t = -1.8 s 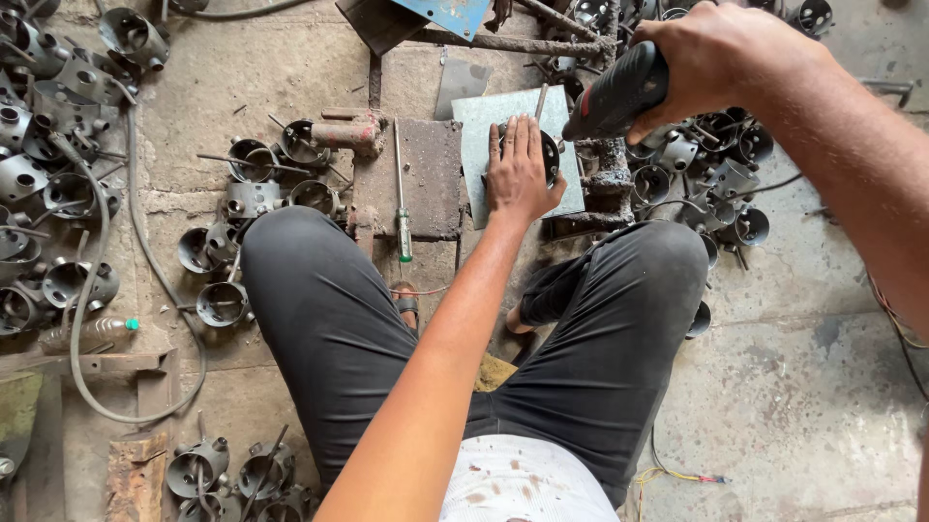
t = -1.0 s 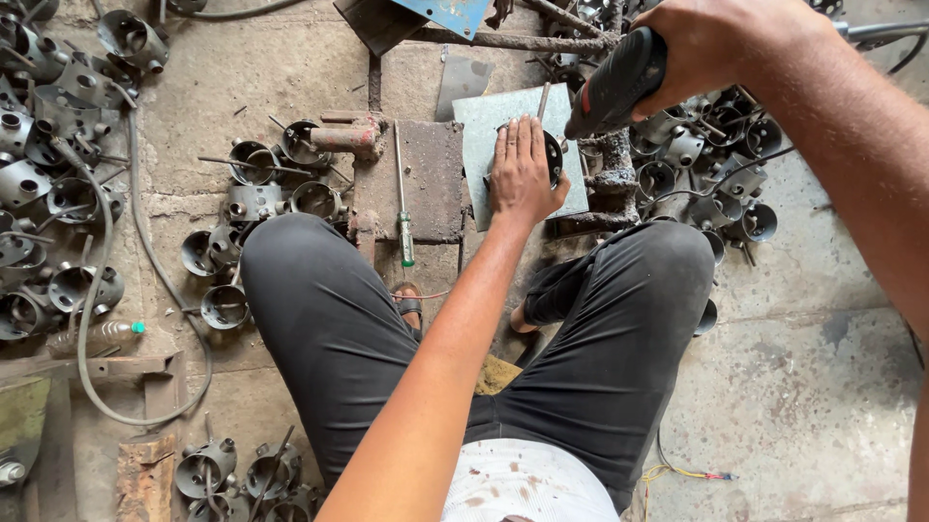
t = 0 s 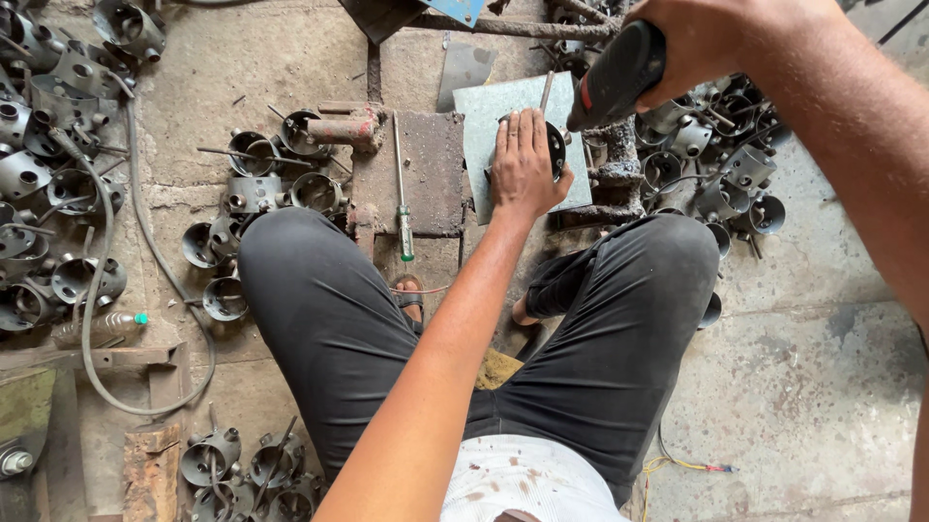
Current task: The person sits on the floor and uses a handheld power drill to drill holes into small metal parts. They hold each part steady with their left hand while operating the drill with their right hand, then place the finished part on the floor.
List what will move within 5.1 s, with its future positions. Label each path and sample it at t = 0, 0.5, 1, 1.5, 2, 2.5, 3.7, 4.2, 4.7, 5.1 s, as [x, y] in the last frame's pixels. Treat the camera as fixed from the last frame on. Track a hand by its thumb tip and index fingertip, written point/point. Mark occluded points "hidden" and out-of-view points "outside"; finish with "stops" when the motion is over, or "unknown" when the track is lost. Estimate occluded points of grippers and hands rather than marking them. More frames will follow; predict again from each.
right hand: [646, 108]/[644, 48] [642, 112]/[641, 59] [648, 113]/[631, 60] [636, 116]/[637, 63] [637, 114]/[639, 61] [634, 118]/[636, 64] [688, 99]/[630, 11] [625, 113]/[664, 56] stops

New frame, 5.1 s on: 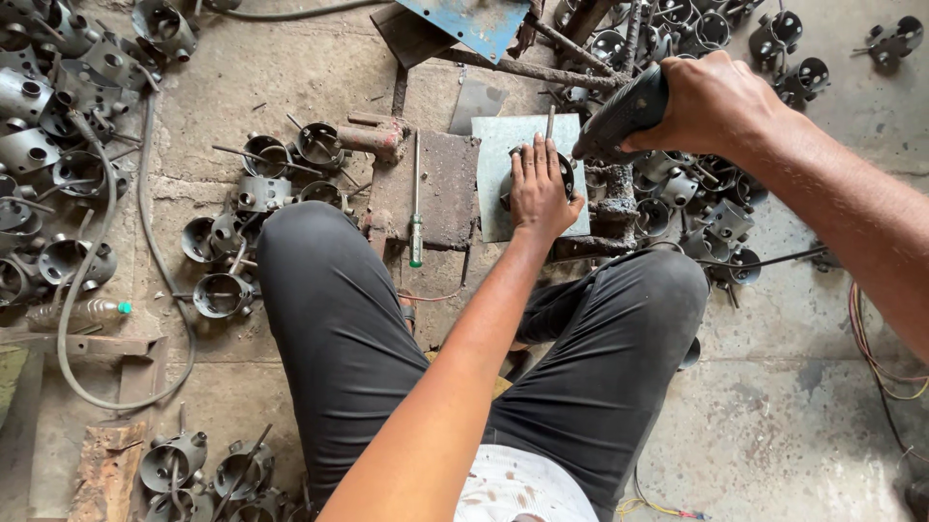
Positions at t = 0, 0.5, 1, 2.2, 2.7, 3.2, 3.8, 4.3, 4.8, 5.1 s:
gray and red power drill: [624, 113] [633, 113] [730, 201] [693, 296] [693, 319] [704, 327] [727, 303] [716, 285] [706, 270] [710, 296]
metal cylinder part with rod: [541, 177] [539, 176] [545, 190] [520, 152] [537, 188] hidden hidden hidden hidden hidden
left hand: [577, 195]/[543, 138] [576, 195]/[542, 138] [581, 204]/[552, 150] [485, 134]/[501, 138] [508, 148]/[520, 156] [663, 86]/[635, 98] [238, 206]/[229, 205] [326, 279]/[305, 256] [319, 214]/[320, 205] [251, 175]/[246, 171]
right hand: [635, 150]/[669, 100] [641, 146]/[676, 106] [669, 235]/[724, 182] [665, 317]/[734, 316] [669, 336]/[742, 336] [676, 347]/[747, 353] [654, 324]/[716, 318] unknown

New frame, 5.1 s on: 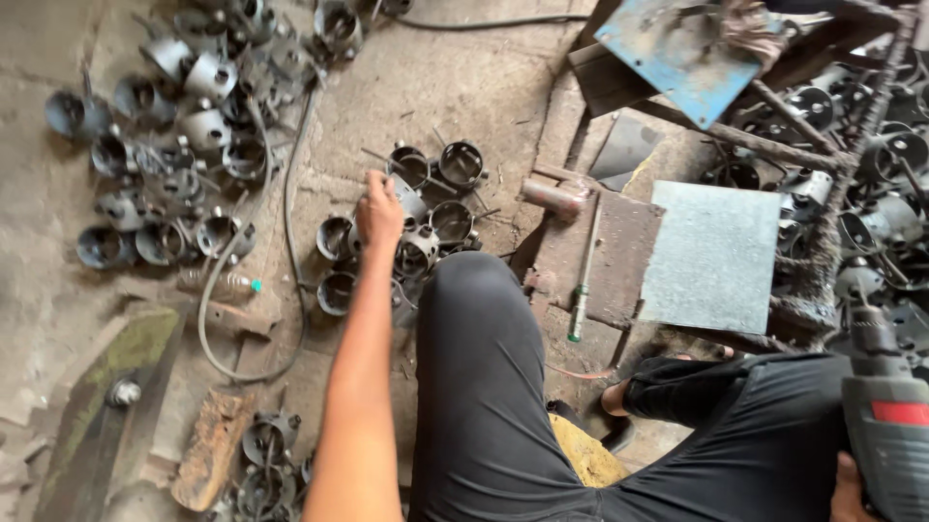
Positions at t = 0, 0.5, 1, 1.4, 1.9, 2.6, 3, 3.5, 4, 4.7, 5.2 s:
gray and red power drill: [893, 432] [881, 438] [889, 481] [871, 463] [875, 432] [851, 404] [838, 410] [885, 298] [881, 300] [875, 293] [874, 292]
metal cylinder part with rod: [404, 200] [726, 180] [688, 269] [702, 270] [705, 263] [702, 262] [698, 260] [703, 266] stops
left hand: [392, 188]/[388, 182] [662, 146]/[673, 129] [658, 204]/[655, 184] [695, 238]/[681, 194] [704, 307]/[714, 223] [708, 310]/[721, 227] [711, 304]/[722, 225] [715, 316]/[719, 232] [717, 310]/[719, 231] [715, 304]/[719, 230] [713, 301]/[714, 226]
right hand: [830, 448]/[898, 450] [835, 459]/[926, 494] [846, 489]/outside [831, 475]/outside [836, 461]/[925, 461] [834, 446]/[906, 418] [840, 461]/[907, 420] [891, 355]/[927, 287] [900, 355]/[920, 294] [901, 348]/[914, 282] [903, 347]/[914, 280]

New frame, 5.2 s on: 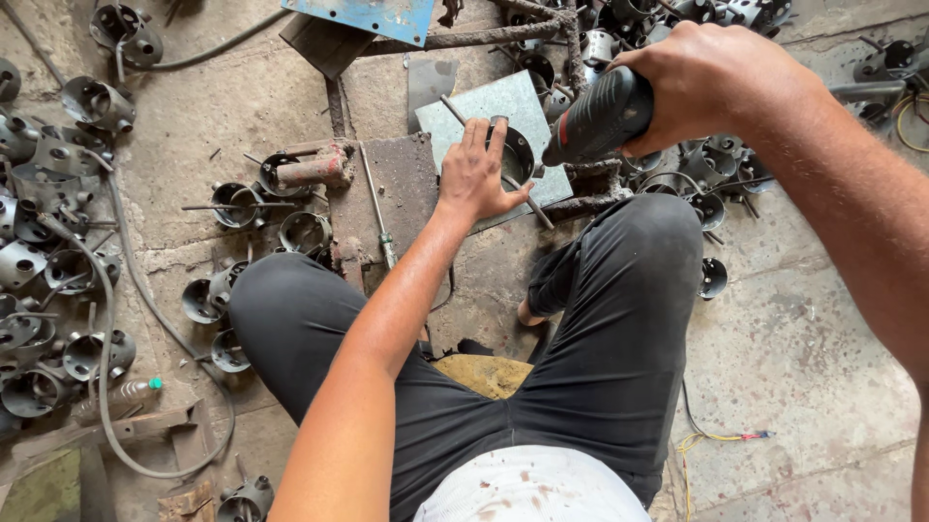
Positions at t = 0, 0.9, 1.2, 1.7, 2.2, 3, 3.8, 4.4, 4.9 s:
gray and red power drill: [599, 117] [589, 123] [589, 124] [589, 123] [585, 133] [595, 122] [587, 123] [591, 124] [616, 119]
left hand: [527, 185]/[493, 119] [529, 185]/[494, 117] [528, 184]/[495, 117] [528, 185]/[496, 118] [528, 186]/[497, 119] [529, 186]/[500, 116] [538, 185]/[503, 110] [539, 184]/[505, 111] [544, 191]/[516, 116]
right hand: [637, 153]/[622, 91] [631, 149]/[618, 99] [635, 149]/[613, 98] [626, 155]/[615, 103] [631, 155]/[612, 107] [641, 156]/[620, 66] [610, 165]/[618, 110] [614, 168]/[618, 107] [641, 162]/[634, 99]

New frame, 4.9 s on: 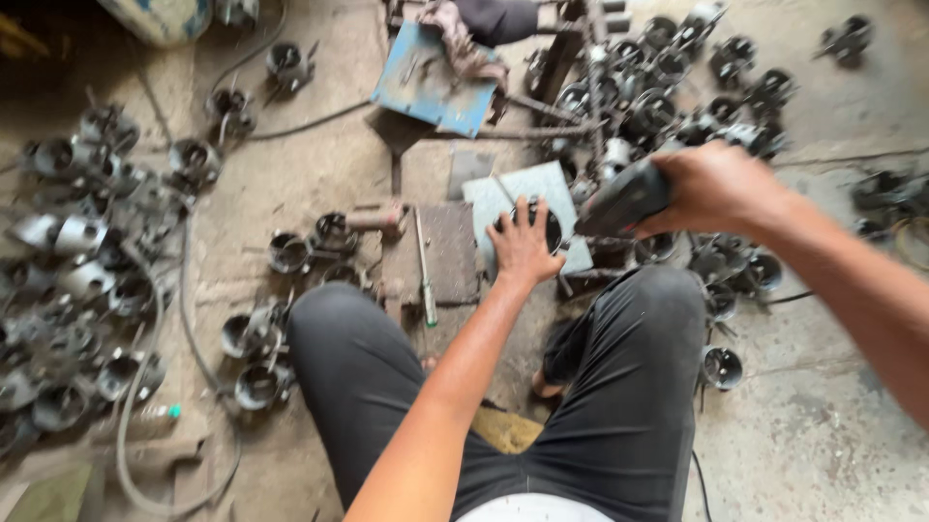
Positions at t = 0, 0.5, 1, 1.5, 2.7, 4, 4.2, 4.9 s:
gray and red power drill: [627, 197] [634, 197] [644, 214] [636, 209] [606, 167] [604, 174] [601, 174] [595, 178]
left hand: [564, 262]/[544, 198] [560, 250]/[534, 193] [559, 243]/[536, 195] [559, 243]/[534, 196] [552, 245]/[528, 194] stops
right hand: [648, 231]/[642, 184] [650, 235]/[658, 174] [655, 252]/[661, 191] [653, 241]/[654, 192] [633, 198]/[633, 153] [631, 201]/[624, 154] [633, 201]/[617, 150] [631, 205]/[608, 156]

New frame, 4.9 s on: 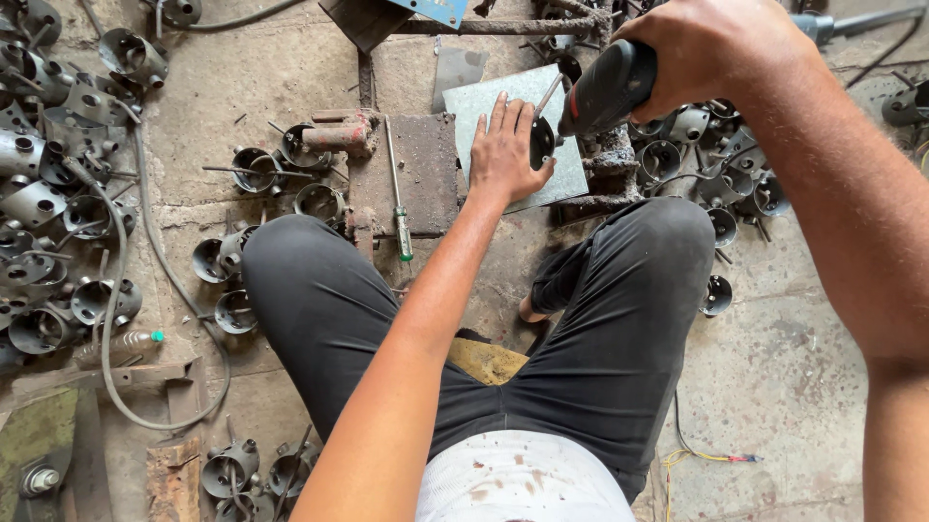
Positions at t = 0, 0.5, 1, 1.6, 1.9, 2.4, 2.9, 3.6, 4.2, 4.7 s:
gray and red power drill: [607, 88] [607, 87] [604, 87] [608, 85] [617, 85] [608, 82] [606, 85] [610, 83] [620, 81] [671, 18]
left hand: [548, 161]/[524, 102] [548, 161]/[524, 100] [548, 161]/[525, 101] [551, 156]/[528, 95] [552, 155]/[529, 96] [554, 156]/[530, 95] [556, 162]/[536, 98] [562, 161]/[538, 96] [564, 163]/[541, 96] [545, 171]/[555, 106]
right hand: [648, 124]/[626, 59] [646, 124]/[627, 57] [628, 126]/[638, 59] [643, 119]/[635, 52] [670, 123]/[617, 17] [631, 131]/[640, 59] [614, 123]/[650, 76] [620, 119]/[650, 71] [635, 116]/[659, 62] [692, 75]/[726, 3]

